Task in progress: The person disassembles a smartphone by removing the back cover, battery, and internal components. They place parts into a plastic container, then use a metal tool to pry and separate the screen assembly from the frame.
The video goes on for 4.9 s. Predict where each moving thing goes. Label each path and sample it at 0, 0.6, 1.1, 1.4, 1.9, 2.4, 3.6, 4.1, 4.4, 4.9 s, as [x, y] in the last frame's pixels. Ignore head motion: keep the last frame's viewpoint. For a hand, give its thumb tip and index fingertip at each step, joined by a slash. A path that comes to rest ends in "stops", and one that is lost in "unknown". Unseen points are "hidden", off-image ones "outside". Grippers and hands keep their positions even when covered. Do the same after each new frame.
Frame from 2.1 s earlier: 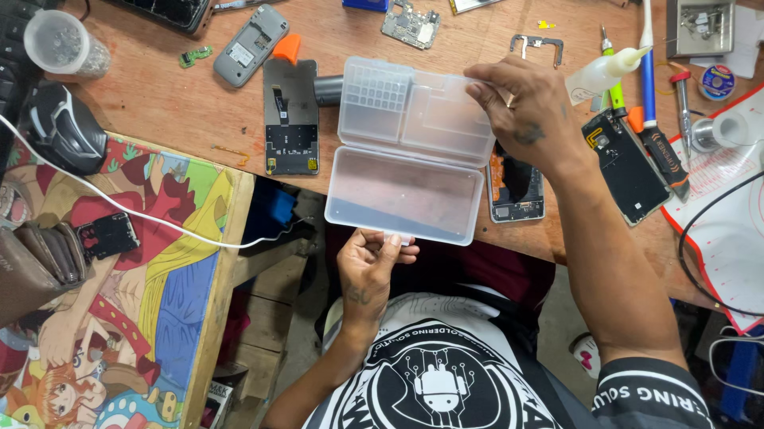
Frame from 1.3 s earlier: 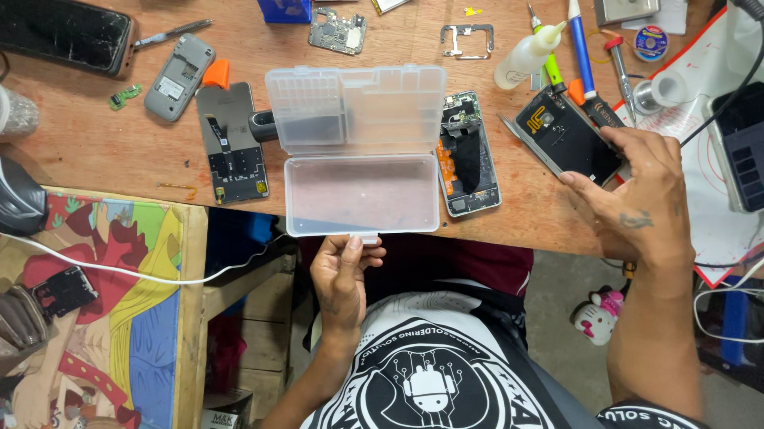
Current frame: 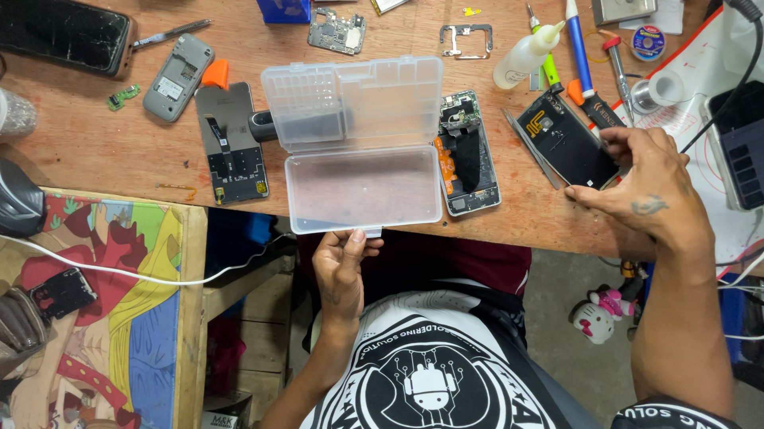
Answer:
black phone back cover: [566, 142] [563, 145] [561, 147] [562, 146] [578, 145] [589, 146] [371, 197] stops
left hand: [359, 233]/[364, 232] [361, 234]/[366, 232] [362, 234]/[369, 232] [360, 234]/[367, 231] [360, 234]/[366, 232] [359, 234]/[366, 231] [367, 233]/[372, 232] [365, 236]/[373, 233] [364, 239]/[376, 235] [364, 238]/[380, 235]
right hand: [569, 195]/[609, 137] [579, 164]/[608, 143] [592, 150]/[606, 145] [597, 147]/[609, 151] [616, 148]/[617, 139] [628, 141]/[628, 140] [403, 173]/[388, 169] [456, 91]/[437, 72] [456, 44]/[448, 18] [445, 33]/[442, 26]

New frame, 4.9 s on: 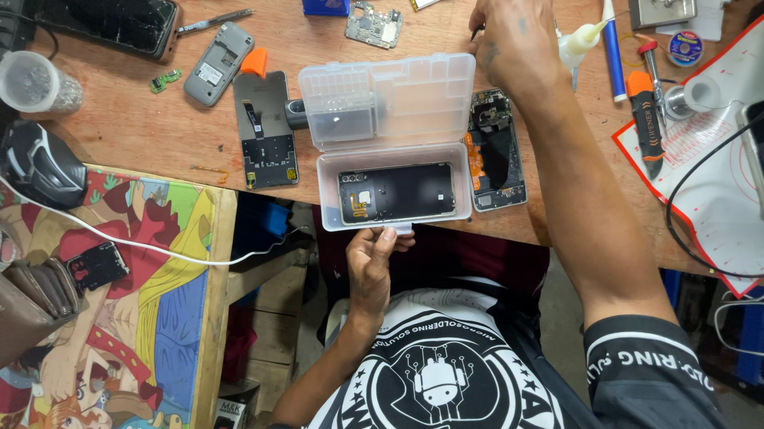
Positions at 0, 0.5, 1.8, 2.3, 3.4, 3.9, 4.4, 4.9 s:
small metal bracket frame: [487, 39] [428, 140] hidden hidden hidden hidden hidden hidden
phone chassis with orange tab: [495, 150] [495, 150] [495, 150] [504, 148] [512, 148] [456, 142] [452, 121] [399, 187]
right hand: [481, 34]/[480, 26] [426, 139]/[432, 126] [499, 183]/[539, 138] [491, 199]/[533, 132] [522, 202]/[537, 124] [486, 193]/[454, 162] [493, 120]/[432, 125] [415, 225]/[401, 156]

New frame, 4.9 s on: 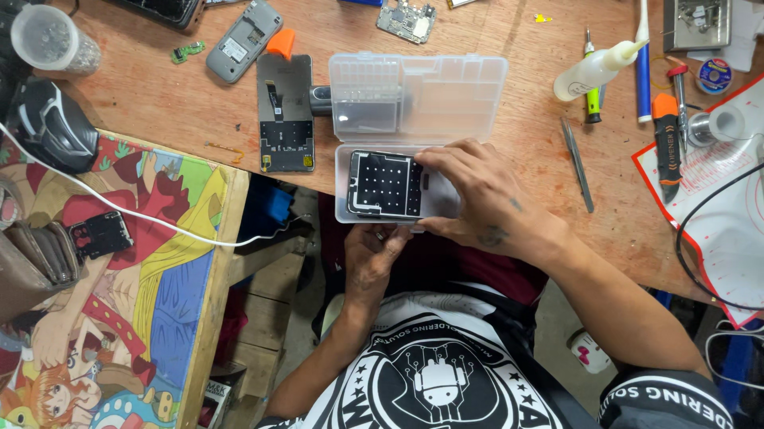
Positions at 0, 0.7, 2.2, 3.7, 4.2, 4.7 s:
clear plastic hinged box: [414, 141] [414, 141] [411, 192] [453, 203] [448, 197] [448, 200]
left hand: [405, 229]/[404, 221] [399, 227]/[400, 209] [378, 237]/[377, 210] [417, 229]/[418, 224] [417, 227]/[418, 217] [415, 227]/[419, 216]
right hand: [424, 226]/[417, 155] [422, 223]/[413, 171] [425, 252]/[423, 219] [446, 252]/[455, 229] [445, 246]/[450, 171] [448, 250]/[458, 173]

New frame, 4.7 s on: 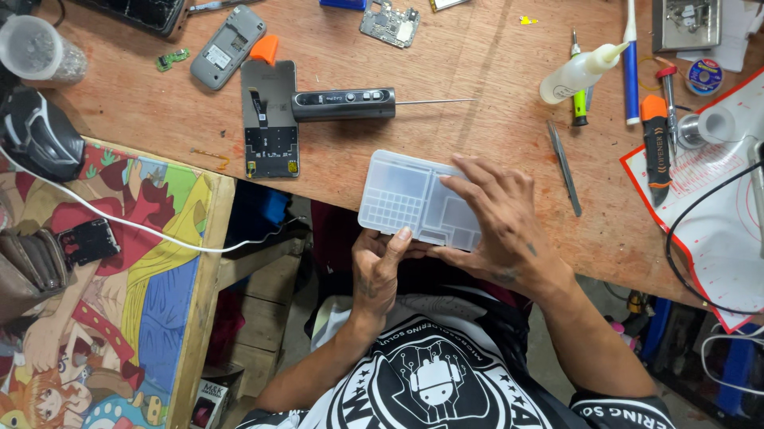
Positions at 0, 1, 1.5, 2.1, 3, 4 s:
clear plastic hinged box: [436, 204] [144, 116] [132, 90] [145, 84] stops
gray cylindrical tool with metal rod: [344, 105] [344, 105] [344, 105] [344, 105] [346, 87] [363, 120]
small phone motherboard: [389, 25] [389, 25] [389, 25] [389, 25] [389, 25] [445, 122]
metal tweezers: [566, 169] [566, 169] [566, 169] [564, 172] [630, 154] [630, 154]
left hand: [405, 231]/[410, 219] [108, 128]/[39, 87] [99, 112]/[38, 101] [171, 88]/[99, 48] [361, 84]/[328, 55] [390, 138]/[353, 103]
right hand: [438, 254]/[447, 177] [449, 257]/[481, 197] [454, 250]/[482, 195] [566, 184]/[587, 166] [551, 172]/[570, 153] [446, 153]/[465, 113]

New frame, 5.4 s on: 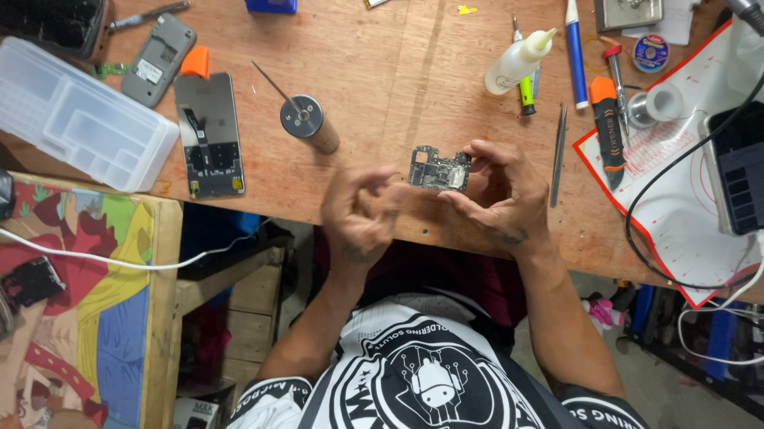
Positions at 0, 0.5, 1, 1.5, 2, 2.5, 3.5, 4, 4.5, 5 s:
gray cylindrical tool with metal rod: [310, 125] [312, 138] [239, 39] [215, 26] [206, 30] [218, 30] stops
small phone motherboard: [439, 170] [445, 167] [428, 160] [318, 37] [324, 37] stops
smartphone with exposed white battery: hidden hidden hidden hidden hidden hidden hidden hidden outside [419, 167]
left hand: [407, 190]/[383, 161] [354, 143]/[317, 103] [288, 46]/[253, 31] [262, 33]/[218, 20] [262, 39]/[180, 8] [337, 145]/[314, 124] [344, 149]/[338, 141] [347, 151]/[343, 141] [358, 144]/[345, 127] [403, 190]/[406, 182]
right hand: [445, 198]/[477, 146] [445, 194]/[473, 154] [433, 180]/[447, 149] [321, 61]/[338, 38] [619, 7]/[608, 0] outside unknown

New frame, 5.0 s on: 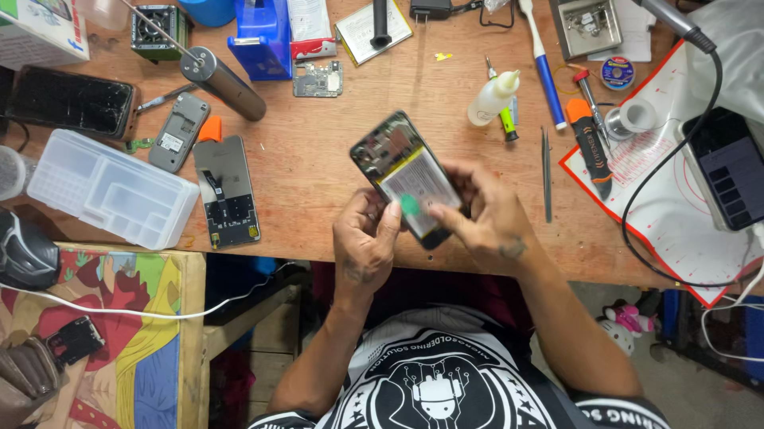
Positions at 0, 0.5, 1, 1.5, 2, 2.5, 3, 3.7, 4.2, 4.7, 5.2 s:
smartphone with exposed white battery: [409, 180] [440, 211] [441, 218] [438, 217] [442, 213] [440, 203] [460, 198] [450, 197] [443, 182] [426, 193] [428, 196]
left hand: [396, 203]/[399, 195] [424, 216]/[426, 206] [425, 215]/[430, 211] [410, 197]/[419, 187] [412, 195]/[430, 197] [417, 199]/[433, 201] [406, 197]/[416, 182] [403, 175]/[398, 154] [438, 205]/[445, 185] [417, 194]/[426, 182] [413, 198]/[428, 182]
right hand: [429, 207]/[433, 169] [463, 222]/[468, 190] [469, 218]/[472, 184] [477, 213]/[482, 178] [477, 191]/[480, 158] [461, 207]/[473, 160] [498, 205]/[436, 184] [498, 205]/[428, 186] [434, 232]/[460, 167] [439, 207]/[444, 182] [447, 176]/[447, 165]

